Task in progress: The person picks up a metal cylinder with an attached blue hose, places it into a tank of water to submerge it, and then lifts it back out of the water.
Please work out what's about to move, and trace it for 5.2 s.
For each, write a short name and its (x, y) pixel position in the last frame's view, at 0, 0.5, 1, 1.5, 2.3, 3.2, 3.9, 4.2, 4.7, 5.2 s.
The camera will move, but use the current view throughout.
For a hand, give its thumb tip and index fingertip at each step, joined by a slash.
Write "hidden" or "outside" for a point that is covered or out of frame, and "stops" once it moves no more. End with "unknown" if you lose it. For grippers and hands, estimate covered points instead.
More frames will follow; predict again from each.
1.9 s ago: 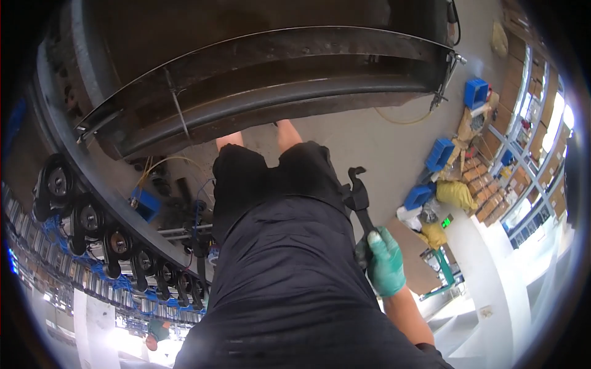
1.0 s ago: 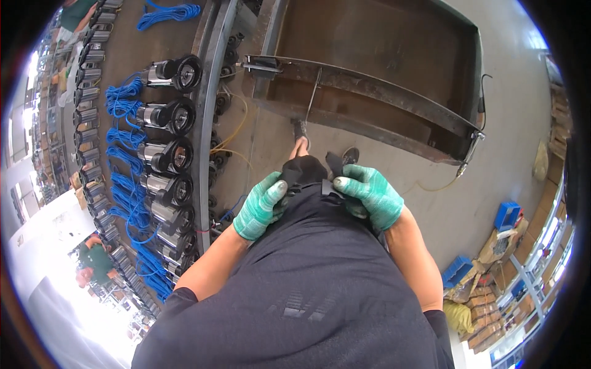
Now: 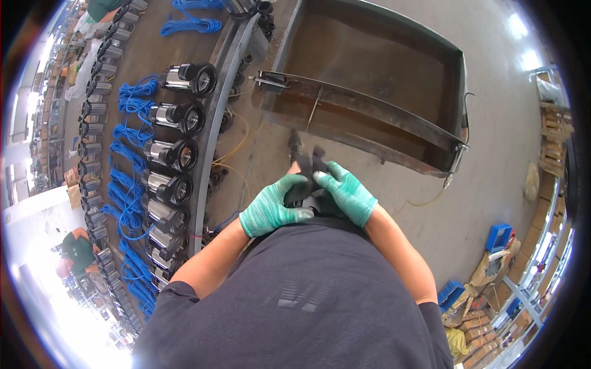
metal water tank cart: (368, 83) (368, 83) (368, 83) (368, 83) (368, 83) (390, 31) outside outside outside outside
left hand: (312, 212)/(310, 182) (302, 205)/(308, 176) (301, 189)/(307, 172) (302, 190)/(305, 174) (280, 108)/(279, 101) (312, 45)/(301, 55) outside/(316, 8) outside/(336, 5) outside/(340, 6) outside/(344, 5)
right hand: (317, 175)/(317, 171) (303, 210)/(295, 202) (302, 199)/(299, 189) (316, 195)/(310, 174) (417, 116)/(421, 112) (419, 88)/(420, 98) (426, 34)/(428, 47) (434, 25)/(438, 38) (437, 24)/(440, 36) (438, 32)/(442, 44)

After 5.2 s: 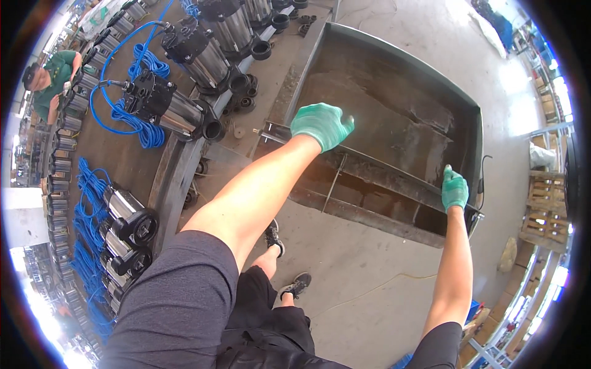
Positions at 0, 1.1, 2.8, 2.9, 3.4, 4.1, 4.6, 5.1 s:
metal water tank cart: (380, 131) (383, 128) (386, 113) (387, 113) (389, 109) (390, 114) stops
steel cylinder pump with blue cable: (172, 108) (172, 108) (172, 108) (172, 108) (172, 108) (172, 108) (164, 113) (249, 115)
left hand: (351, 117)/(335, 123) (351, 101)/(345, 109) (324, 83)/(308, 85) (325, 82)/(309, 83) (335, 81)/(321, 81) (142, 141)/(152, 150) (120, 87)/(137, 89) (196, 57)/(220, 102)
right hand: (448, 165)/(447, 176) (454, 167)/(452, 173) (430, 134)/(425, 145) (430, 133)/(425, 144) (434, 131)/(431, 142) (408, 226)/(397, 230) (396, 242)/(387, 248) (376, 182)/(377, 170)

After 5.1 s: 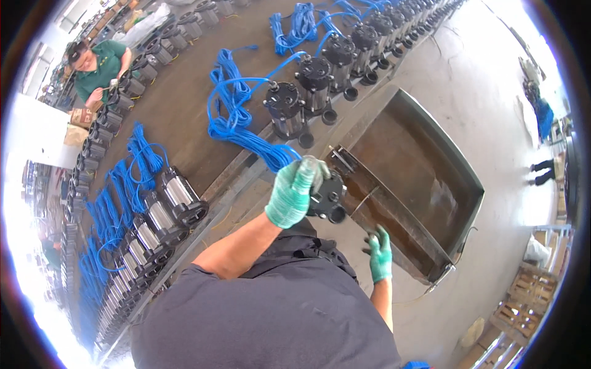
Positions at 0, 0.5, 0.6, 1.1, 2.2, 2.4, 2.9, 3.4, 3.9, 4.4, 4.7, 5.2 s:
steel cylinder pump with blue cable: (323, 192) (370, 206) (378, 217) (383, 217) (369, 204) stops
metal tube fitting: hidden hidden hidden hidden (430, 275) (424, 258) (408, 242) (409, 243) (406, 241) (402, 239) (409, 243) (407, 241)
left hand: (311, 157)/(312, 182) (341, 139)/(344, 158) (345, 160)/(343, 172) (343, 177)/(336, 187) (350, 199)/(344, 178) (352, 200)/(345, 177) (350, 199)/(343, 176) (349, 197)/(341, 174) (350, 197)/(343, 177) stops
right hand: (375, 237)/(379, 228) (401, 240)/(403, 228) (407, 238)/(411, 230) (409, 235)/(418, 226) (429, 269)/(425, 274) (418, 263)/(419, 264) (402, 241)/(402, 236) (414, 236)/(406, 232) (413, 229)/(398, 238) (407, 232)/(401, 236) (412, 237)/(400, 248) (405, 245)/(409, 237)

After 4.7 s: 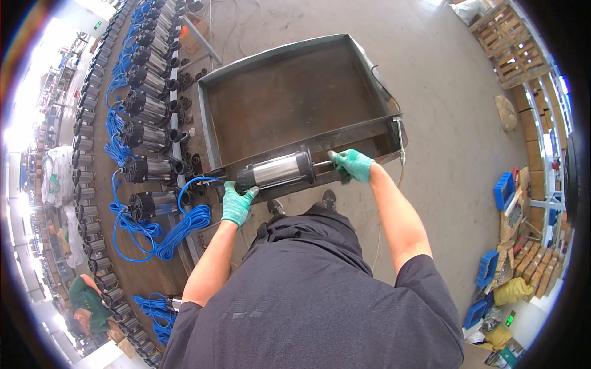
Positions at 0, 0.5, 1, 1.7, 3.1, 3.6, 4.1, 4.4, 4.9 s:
air nozzle with yellow hose: (401, 137) (401, 137) (401, 137) (401, 137) (378, 165) (354, 179) (353, 178) (354, 179) (402, 147)
right hand: (329, 153)/(334, 169) (336, 162)/(331, 153) (335, 168)/(329, 153) (330, 167)/(327, 151) (365, 140)/(365, 139) (347, 155)/(341, 156) (346, 155)/(341, 156) (345, 154)/(342, 157) (396, 129)/(402, 128)

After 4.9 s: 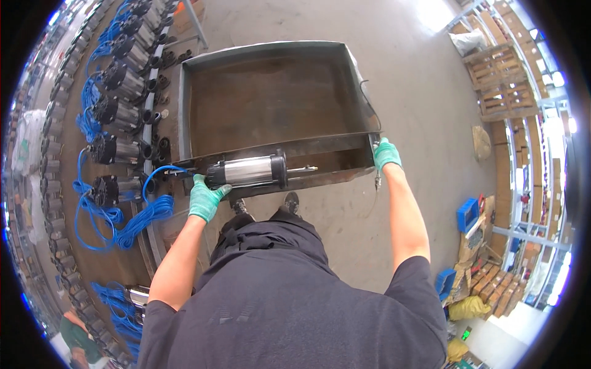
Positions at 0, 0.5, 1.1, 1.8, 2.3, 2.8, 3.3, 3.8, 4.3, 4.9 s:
steel cylinder pump with blue cable: (248, 171) (259, 167) (259, 168) (260, 169) (258, 170) (258, 169) (256, 168) (255, 169) stops
metal tube fitting: hidden hidden (184, 171) (201, 180) (210, 174) (215, 175) (209, 175) stops
left hand: (230, 187)/(207, 175) (214, 173)/(201, 168) (185, 163)/(187, 165) (186, 182)/(186, 183) (194, 170)/(200, 172) (207, 182)/(207, 172) (195, 172)/(203, 169) (203, 184)/(202, 174) (199, 178)/(200, 172) (202, 175)/(201, 173)
right hand: (375, 145)/(380, 145) (372, 131)/(380, 125) (280, 144)/(282, 138) stops

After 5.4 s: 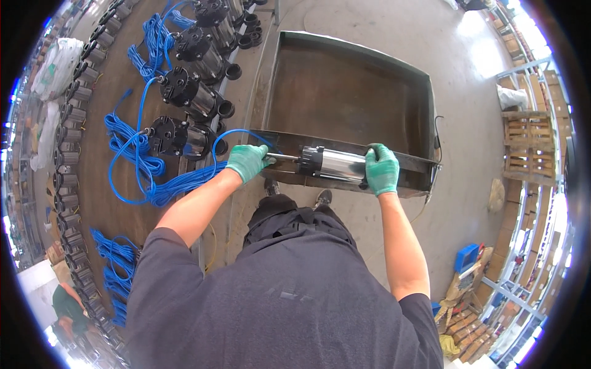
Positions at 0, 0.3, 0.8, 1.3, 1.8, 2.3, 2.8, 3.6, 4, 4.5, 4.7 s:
metal tube fitting: (282, 157) (283, 155) (282, 155) (267, 154) (282, 156) stops
air nozzle with yellow hose: (433, 183) (433, 183) (433, 183) (433, 183) (426, 169) (267, 180) (246, 172) (248, 170) (317, 162) (431, 180) (433, 185)
left hand: (275, 161)/(262, 154) (275, 157)/(273, 160) (268, 157)/(265, 154) (260, 157)/(255, 141) (290, 165)/(285, 144) (251, 139)/(260, 149) (252, 140)/(255, 150) (258, 142)/(260, 151) (289, 120)/(303, 127) (220, 179)/(215, 170) (206, 191)/(190, 168)
right hand: (372, 149)/(372, 147) (372, 150)/(372, 147) (370, 149)/(370, 147) (387, 152)/(389, 149) (416, 175)/(411, 174) (331, 182)/(335, 172) (364, 155)/(365, 152) (364, 156)/(365, 151) (327, 190)/(329, 170) (428, 192)/(431, 191) (427, 193)/(431, 191)

